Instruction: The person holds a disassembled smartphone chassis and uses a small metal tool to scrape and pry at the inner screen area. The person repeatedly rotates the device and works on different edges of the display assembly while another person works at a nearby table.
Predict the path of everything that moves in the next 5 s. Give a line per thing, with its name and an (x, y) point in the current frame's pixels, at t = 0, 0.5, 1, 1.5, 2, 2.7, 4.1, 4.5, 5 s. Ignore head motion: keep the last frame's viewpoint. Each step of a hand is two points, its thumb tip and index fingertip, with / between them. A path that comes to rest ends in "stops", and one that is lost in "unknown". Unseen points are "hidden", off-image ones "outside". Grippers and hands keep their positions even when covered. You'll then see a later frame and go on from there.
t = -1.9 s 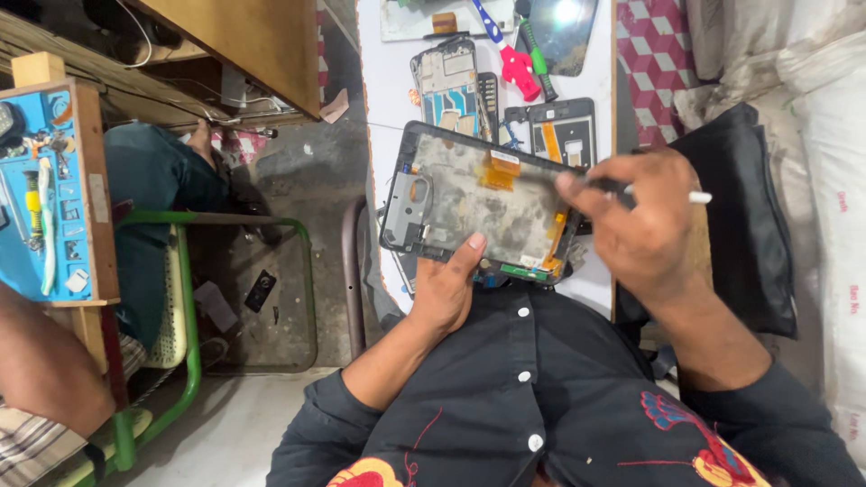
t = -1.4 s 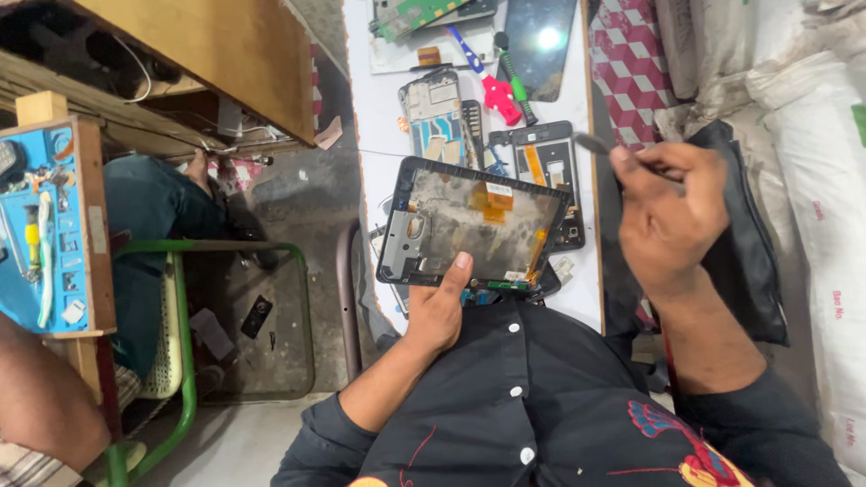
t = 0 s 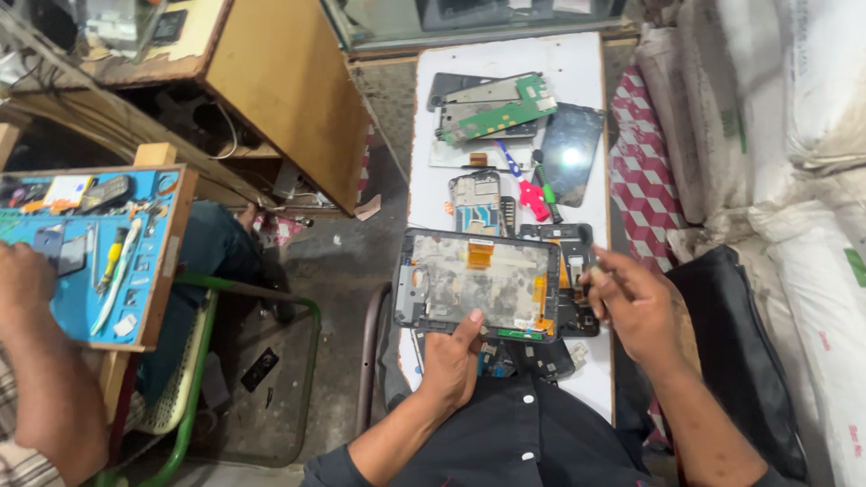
black tablet display chassis with orange ribbon cables: (478, 284) (472, 277) (436, 266) (439, 266) (444, 260) (454, 270) (481, 244) stops
small metal pry tool: (597, 275) (598, 252) (550, 295) (548, 292) (533, 296) (543, 287) (557, 290) (536, 285) (527, 294)
left hand: (478, 313)/(476, 293) (472, 306)/(486, 301) (433, 295)/(464, 269) (443, 297)/(471, 276) (442, 321)/(477, 275) (360, 346)/(454, 262) (436, 306)/(493, 277) (439, 294)/(477, 277) (448, 294)/(471, 277)
right hand: (594, 278)/(588, 250) (595, 266)/(595, 247) (560, 302)/(546, 288) (553, 296)/(543, 285) (542, 303)/(529, 287) (553, 291)/(543, 276) (551, 299)/(546, 287) (544, 306)/(529, 281) (532, 311)/(529, 300)

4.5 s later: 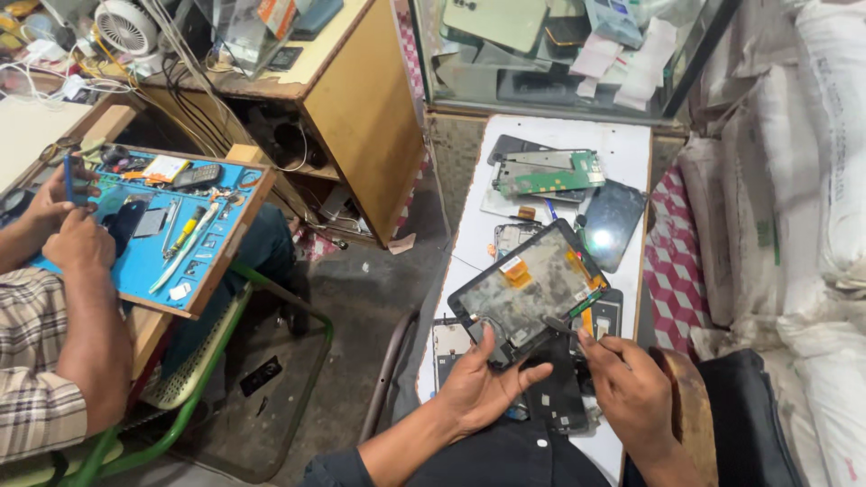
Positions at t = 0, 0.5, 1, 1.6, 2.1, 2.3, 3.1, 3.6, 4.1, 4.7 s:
small metal pry tool: (580, 337) (569, 344) (570, 343) (604, 323) (574, 352) (589, 332) (587, 332) (589, 343) (573, 345) (591, 339)
left hand: (487, 325)/(525, 317) (491, 328)/(515, 317) (500, 326)/(521, 322) (501, 325)/(522, 319) (498, 326)/(526, 319) (494, 324)/(517, 317) (496, 326)/(522, 317) (505, 325)/(528, 324) (500, 326)/(522, 321) (495, 326)/(521, 320)
right hand: (584, 359)/(576, 331) (571, 362)/(570, 351) (590, 340)/(593, 342) (604, 327)/(605, 325) (593, 350)/(592, 346) (597, 349)/(594, 344) (593, 355)/(581, 342) (599, 341)/(594, 329) (598, 357)/(588, 341) (599, 355)/(589, 339)

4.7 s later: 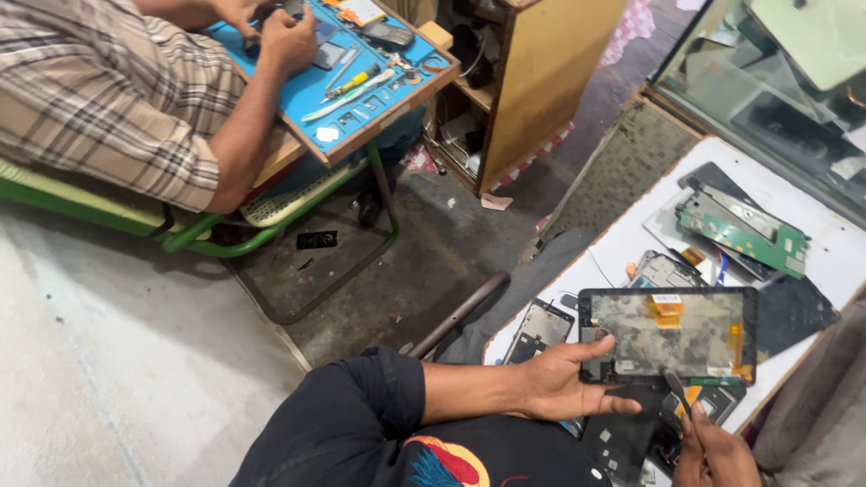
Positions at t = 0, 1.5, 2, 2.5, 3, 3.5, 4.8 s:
small metal pry tool: (685, 403) (692, 402) (679, 402) (646, 395) (693, 405) (707, 411) (677, 397)
right hand: (682, 422)/(684, 403) (683, 419)/(691, 402) (677, 422)/(681, 404) (668, 421)/(673, 402) (680, 425)/(690, 401) (689, 426)/(703, 405) (691, 414)/(702, 397)

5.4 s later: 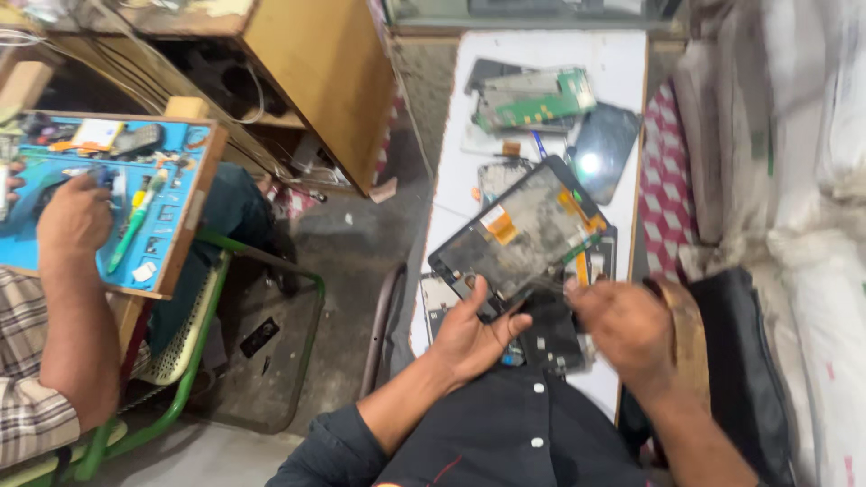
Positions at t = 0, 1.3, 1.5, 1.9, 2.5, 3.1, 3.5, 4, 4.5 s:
small metal pry tool: (570, 289) (554, 304) (581, 288) (584, 281) (554, 301) (566, 290) (594, 281) (559, 293) (570, 288)
left hand: (478, 278)/(510, 271) (478, 282)/(512, 275) (480, 280)/(516, 274) (471, 271)/(510, 259) (479, 265)/(525, 259) (474, 260)/(520, 254) stops
right hand: (575, 299)/(573, 293) (564, 309)/(562, 301) (576, 300)/(573, 282) (581, 294)/(580, 277) (569, 305)/(565, 293) (568, 299)/(565, 284) (590, 289)/(588, 277) (574, 300)/(569, 283) (571, 294)/(572, 282)

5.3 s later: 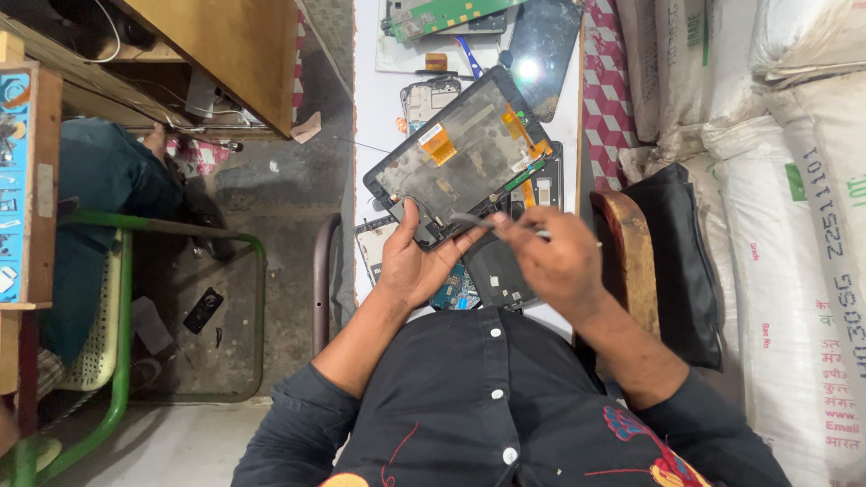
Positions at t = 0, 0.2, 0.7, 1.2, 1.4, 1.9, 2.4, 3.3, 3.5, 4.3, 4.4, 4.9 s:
black tablet display chassis with orange ribbon cables: (459, 154) (459, 156) (459, 157) (464, 163) (478, 172) (494, 187) (488, 189) (492, 208) (489, 208) (478, 203) (477, 202) (468, 186)
small metal pry tool: (503, 226) (517, 215) (491, 234) (584, 169) (582, 175) (609, 159) (567, 181) (569, 186) (574, 181) (574, 179) (574, 179) (572, 187)
left hand: (405, 196)/(457, 181) (404, 196)/(458, 181) (405, 197)/(459, 180) (418, 204)/(456, 185) (427, 211)/(461, 189) (437, 213)/(467, 191) (444, 221)/(469, 193) (445, 240)/(474, 215) (443, 239)/(471, 212) (420, 223)/(460, 203) (417, 218)/(459, 204) (404, 212)/(450, 197)
right hand: (514, 230)/(503, 214) (515, 227)/(506, 214) (509, 234)/(496, 218) (581, 186)/(582, 163) (590, 192)/(587, 160) (610, 180)/(608, 151) (582, 201)/(565, 169) (575, 205)/(566, 185) (583, 203)/(573, 180) (575, 200)/(580, 171) stops

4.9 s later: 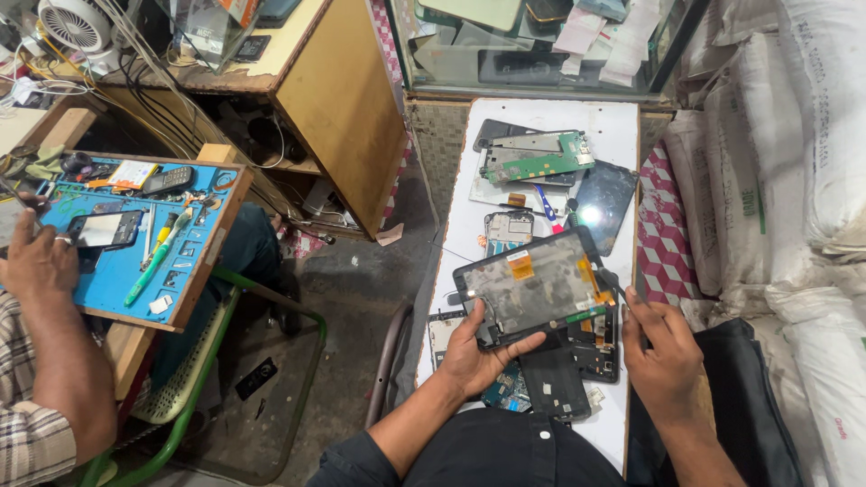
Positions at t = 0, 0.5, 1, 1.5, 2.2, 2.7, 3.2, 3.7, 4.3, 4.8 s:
black tablet display chassis with orange ribbon cables: (534, 285) (533, 288) (548, 300) (557, 311) (549, 300) (540, 287) (542, 283) (546, 290) (560, 305) (566, 313)
small metal pry tool: (626, 299) (627, 297) (637, 300) (647, 293) (636, 298) (636, 291) (638, 289) (640, 288) (641, 288) (597, 303)
left hand: (478, 297)/(517, 292) (488, 309)/(518, 294) (497, 319)/(527, 305) (503, 324)/(530, 309) (500, 317)/(527, 302) (501, 314)/(525, 304) (497, 306)/(518, 297) (505, 315)/(526, 309) (524, 333)/(538, 320) (527, 340)/(544, 327)
right hand: (627, 315)/(630, 290) (636, 315)/(635, 292) (646, 314)/(643, 292) (658, 314)/(648, 287) (648, 317)/(638, 295) (647, 309)/(641, 291) (642, 307)/(641, 282) (642, 303)/(641, 277) (641, 311)/(636, 284) (622, 331)/(607, 298)

